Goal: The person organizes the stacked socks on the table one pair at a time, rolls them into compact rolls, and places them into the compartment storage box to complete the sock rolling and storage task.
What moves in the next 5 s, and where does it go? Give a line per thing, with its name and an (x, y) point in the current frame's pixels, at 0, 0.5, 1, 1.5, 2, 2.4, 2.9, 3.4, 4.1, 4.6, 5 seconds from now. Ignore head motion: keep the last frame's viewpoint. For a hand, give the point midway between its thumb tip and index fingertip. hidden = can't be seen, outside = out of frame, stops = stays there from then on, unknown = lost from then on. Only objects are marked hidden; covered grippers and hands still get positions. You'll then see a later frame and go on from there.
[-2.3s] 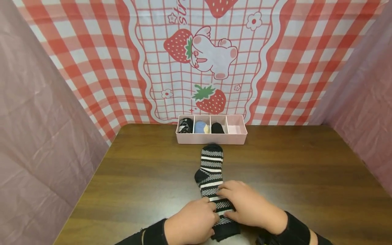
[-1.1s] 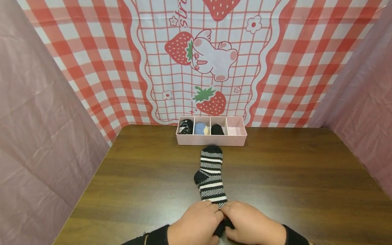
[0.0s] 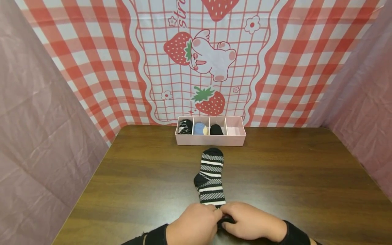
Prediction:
left hand: (221, 222) (215, 214) (213, 212) (214, 214) (212, 213) (214, 205) (213, 203) (213, 206) (215, 213) (214, 214) (215, 209)
right hand: (223, 222) (224, 218) (222, 221) (220, 215) (220, 208) (223, 204) (222, 208) (221, 211) (220, 210) (222, 208) (221, 205)

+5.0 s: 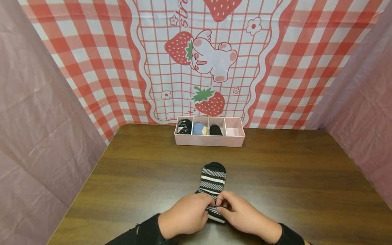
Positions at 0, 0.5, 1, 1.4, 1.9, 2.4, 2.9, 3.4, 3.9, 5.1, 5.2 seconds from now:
black and white striped socks: (213, 193) (213, 195) (213, 195) (213, 196) (213, 196) (213, 196) (214, 197) (214, 201) (216, 202) stops
left hand: (213, 209) (211, 210) (211, 207) (210, 208) (211, 213) (214, 208) (212, 207) (211, 204) (213, 201) (218, 200) (217, 200)
right hand: (220, 206) (218, 215) (219, 216) (218, 211) (220, 208) (220, 206) (220, 204) (218, 210) stops

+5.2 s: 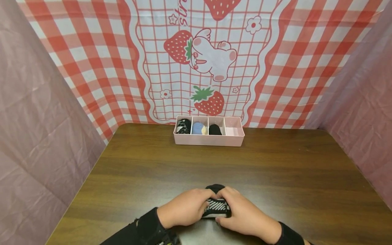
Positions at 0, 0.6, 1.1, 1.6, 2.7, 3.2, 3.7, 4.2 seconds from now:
black and white striped socks: (216, 204) (216, 207) (215, 207) (217, 210) (216, 205) (218, 211) (220, 212) (222, 212)
left hand: (217, 200) (217, 198) (215, 201) (217, 210) (215, 197) (214, 209) (217, 211) (214, 201)
right hand: (219, 208) (218, 208) (218, 206) (220, 202) (217, 203) (226, 201) (223, 202) (226, 204)

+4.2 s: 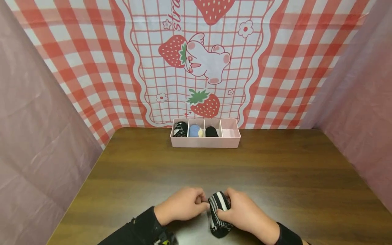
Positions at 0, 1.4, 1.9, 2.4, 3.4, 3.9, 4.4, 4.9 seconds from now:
black and white striped socks: (219, 214) (219, 213) (219, 215) (226, 217) (234, 130) (231, 120) (223, 125) (224, 127)
left hand: (211, 202) (176, 124) stops
right hand: (223, 205) (221, 204) (221, 205) (228, 208) (236, 126) (234, 115) (231, 120) (229, 130)

